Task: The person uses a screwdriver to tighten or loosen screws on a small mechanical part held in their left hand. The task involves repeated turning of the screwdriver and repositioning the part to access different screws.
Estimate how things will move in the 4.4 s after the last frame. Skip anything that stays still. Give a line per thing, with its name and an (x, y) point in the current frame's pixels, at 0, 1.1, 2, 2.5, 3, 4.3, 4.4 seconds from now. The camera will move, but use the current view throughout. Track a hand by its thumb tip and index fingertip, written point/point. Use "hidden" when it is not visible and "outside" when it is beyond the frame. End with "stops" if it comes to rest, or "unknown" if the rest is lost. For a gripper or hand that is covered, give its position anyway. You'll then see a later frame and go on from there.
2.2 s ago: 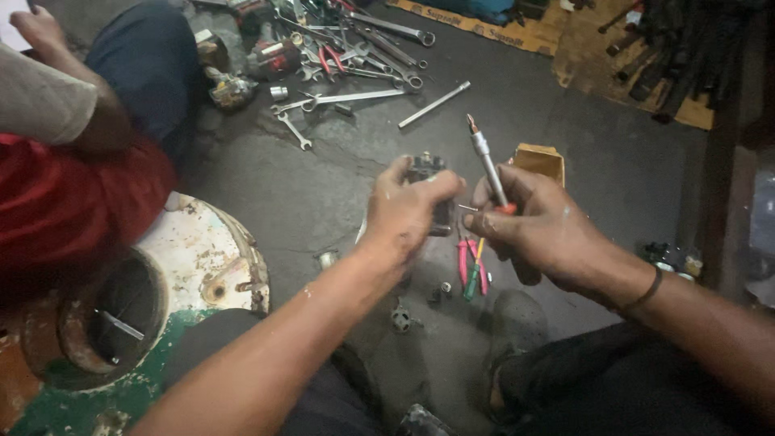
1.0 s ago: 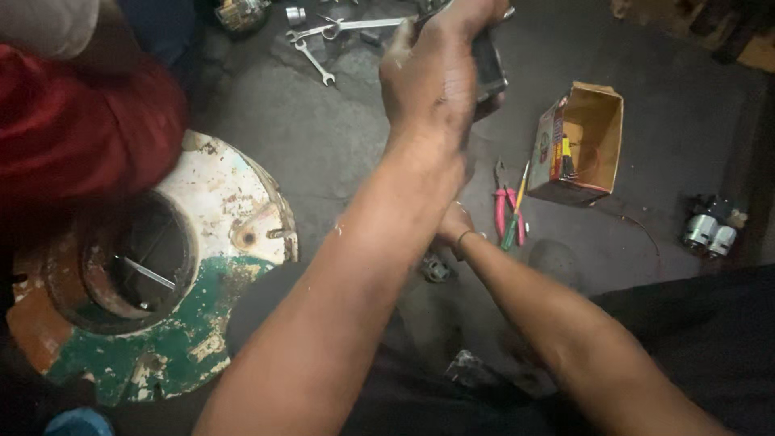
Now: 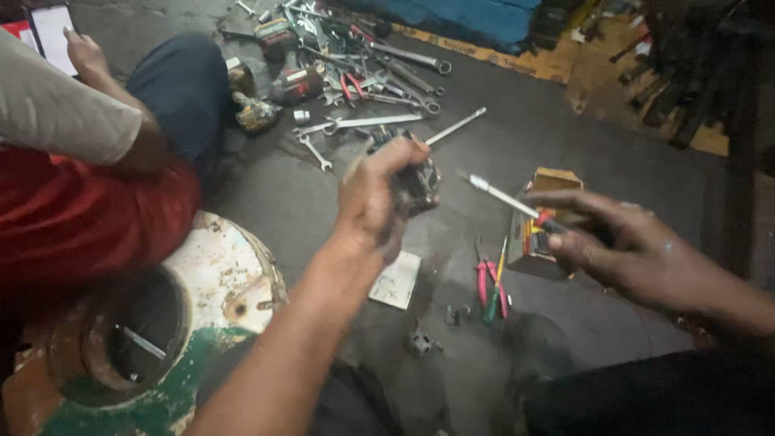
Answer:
small dark mechanical housing: (408, 173) (403, 183) (398, 195) (393, 196) (384, 188) (395, 188) (398, 193)
screwdriver with red and black handle: (542, 219) (528, 246) (517, 257) (511, 252) (515, 238) stops
left hand: (416, 147)/(418, 144) (415, 176)/(418, 160) (413, 202)/(408, 169) (407, 195)/(404, 169) (392, 186)/(396, 170) (410, 185)/(406, 160) (412, 192)/(406, 166)
right hand: (543, 234)/(526, 199) (539, 275)/(514, 230) (543, 259)/(523, 270) (525, 278)/(513, 240) (558, 235)/(522, 236) (554, 232)/(532, 250) (552, 247)/(528, 252)

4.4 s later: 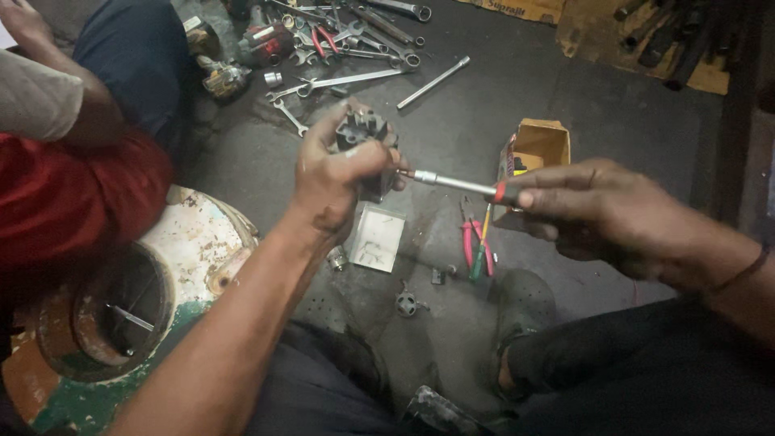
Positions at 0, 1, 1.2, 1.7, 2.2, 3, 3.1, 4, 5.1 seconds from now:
small dark mechanical housing: (367, 151) (367, 168) (362, 166) (373, 168) (368, 163) (362, 158) (358, 156) (338, 173) (348, 162)
screwdriver with red and black handle: (500, 193) (497, 213) (490, 215) (500, 195) (498, 203) (493, 205) (491, 195) (475, 202) (490, 200)
left hand: (381, 149)/(374, 121) (384, 174)/(376, 144) (376, 167)/(368, 139) (385, 157)/(386, 147) (383, 162)/(376, 140) (376, 158)/(372, 132) (368, 154)/(367, 137) (347, 167)/(350, 152) (358, 162)/(363, 140)
right hand: (531, 199)/(508, 207) (517, 208)/(499, 239) (512, 231)/(498, 220) (525, 208)/(516, 181) (509, 224)/(497, 203) (512, 215)/(493, 186) (506, 222)/(483, 183) (486, 220)/(470, 183) (535, 186)/(495, 199)

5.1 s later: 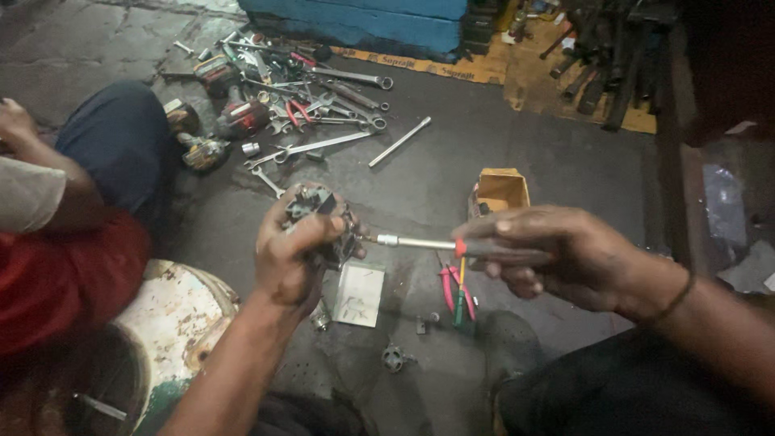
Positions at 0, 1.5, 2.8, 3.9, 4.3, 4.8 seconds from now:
screwdriver with red and black handle: (460, 247) (463, 232) (462, 229) (464, 216) stops
right hand: (498, 231)/(465, 245) (507, 216)/(485, 199) (508, 232)/(504, 221) (511, 228)/(502, 199) (511, 220)/(499, 207) (520, 212)/(509, 204)

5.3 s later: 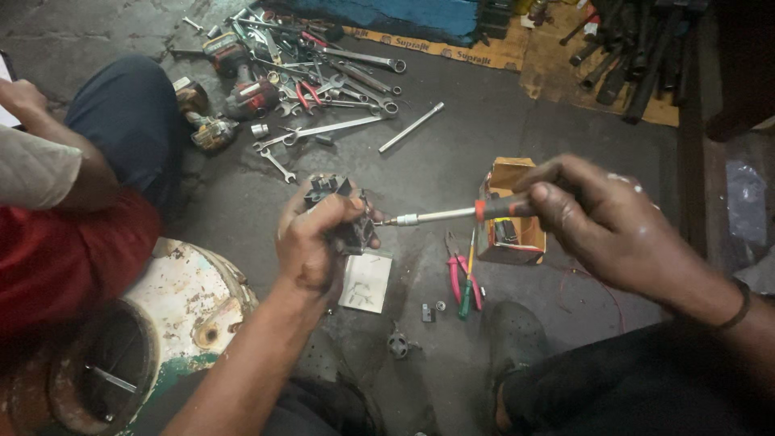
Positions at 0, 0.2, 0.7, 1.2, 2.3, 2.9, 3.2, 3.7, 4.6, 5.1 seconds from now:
small dark mechanical housing: (341, 214) (347, 214) (348, 215) (350, 215) (390, 223) (411, 223) (409, 222) (380, 197) (391, 155) (409, 177)
screwdriver with red and black handle: (480, 210) (484, 200) (485, 205) (490, 208) (511, 264) (492, 232) (494, 231) (492, 229) (517, 195) (528, 179)
small silver screw: (378, 224) (383, 224) (384, 223) (387, 223) (426, 235) (449, 236) (444, 234) (448, 237) hidden hidden
left hand: (347, 203)/(349, 190) (354, 202)/(355, 190) (355, 203)/(358, 192) (356, 201)/(359, 189) (401, 214)/(400, 203) (427, 216)/(422, 204) (424, 210)/(421, 200) (383, 177)/(385, 172) (388, 123)/(392, 127) (413, 156)/(420, 153)
right hand: (543, 197)/(528, 195) (538, 211)/(540, 167) (538, 209)/(550, 139) (546, 217)/(546, 155) (469, 247)/(469, 252) (450, 248)/(461, 242) (450, 242)/(460, 241) (458, 245)/(467, 234) (410, 227)/(417, 205) (549, 163)/(548, 160)

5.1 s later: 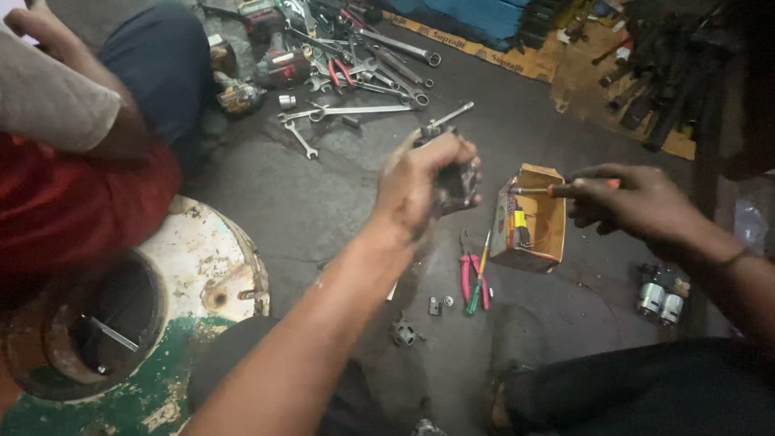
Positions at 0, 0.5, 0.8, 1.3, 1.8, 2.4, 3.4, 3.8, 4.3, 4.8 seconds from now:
small dark mechanical housing: (451, 170) (412, 168) (418, 169) (422, 174) (419, 176) (420, 180) (419, 197) (416, 195) (412, 183) (405, 184)
screwdriver with red and black handle: (553, 190) (543, 229) (536, 225) (534, 232) (528, 233) (528, 235) (523, 261) (510, 246) (533, 229) (519, 239)
left hand: (460, 150)/(465, 147) (421, 150)/(427, 148) (425, 160)/(429, 150) (428, 170)/(431, 157) (429, 163)/(433, 156) (431, 172)/(431, 160) (443, 206)/(434, 181) (437, 197)/(430, 180) (427, 179)/(426, 161) (418, 184)/(417, 166)
right hand: (578, 177)/(575, 174) (557, 277)/(548, 251) (531, 249)/(531, 230) (530, 254)/(531, 235) (526, 256)/(531, 244) (526, 257)/(530, 249) (531, 257)/(509, 267) (524, 276)/(512, 246) (578, 225)/(532, 212) (531, 256)/(514, 225)

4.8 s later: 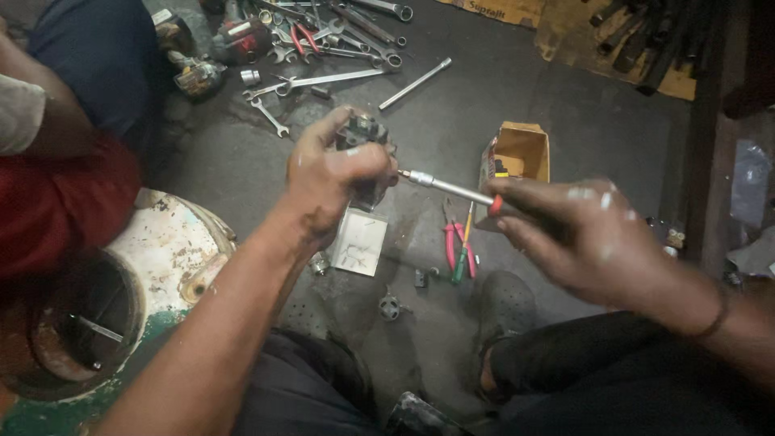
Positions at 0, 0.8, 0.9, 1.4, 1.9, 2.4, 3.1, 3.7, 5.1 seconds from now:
small dark mechanical housing: (366, 157) (358, 160) (356, 162) (351, 154) (350, 154) (345, 156) (347, 156) (352, 160) (365, 154)
screwdriver with red and black handle: (495, 205) (493, 205) (488, 202) (490, 191) (493, 180) (488, 190) (492, 178) (493, 175) (510, 174)
left hand: (379, 156)/(379, 136) (374, 163)/(372, 139) (370, 156)/(371, 136) (365, 151)/(360, 128) (358, 147)/(364, 132) (359, 155)/(357, 133) (358, 153)/(358, 131) (366, 160)/(357, 128) (380, 152)/(378, 134)
right hand: (508, 222)/(490, 190) (518, 220)/(501, 208) (508, 223)/(495, 188) (519, 170)/(491, 196) (523, 194)/(508, 152) (527, 212)/(504, 203) (536, 197)/(513, 179) (553, 175)/(531, 175) (564, 187)/(537, 163)

